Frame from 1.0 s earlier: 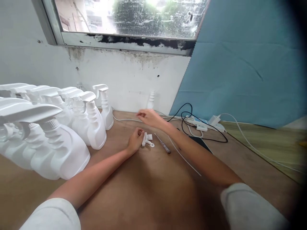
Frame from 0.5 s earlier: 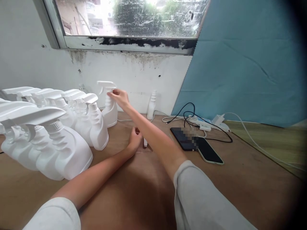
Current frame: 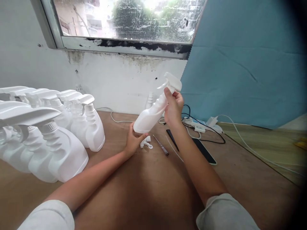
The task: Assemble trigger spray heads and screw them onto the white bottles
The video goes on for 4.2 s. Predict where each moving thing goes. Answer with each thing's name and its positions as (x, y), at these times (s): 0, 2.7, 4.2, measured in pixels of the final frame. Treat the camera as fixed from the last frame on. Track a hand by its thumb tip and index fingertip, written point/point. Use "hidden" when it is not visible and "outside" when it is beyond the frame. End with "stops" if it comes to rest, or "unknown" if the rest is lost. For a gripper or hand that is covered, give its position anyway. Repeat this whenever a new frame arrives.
white plastic bottle: (149, 117) (143, 107) (143, 107)
white trigger spray head: (172, 82) outside (137, 122)
thin translucent dip tube: hidden (218, 116) (171, 157)
left hand: (148, 133)/(137, 122) (146, 119)/(139, 115) (135, 122)/(137, 122)
right hand: (167, 88)/(168, 90) outside/(292, 46) (154, 134)/(157, 134)

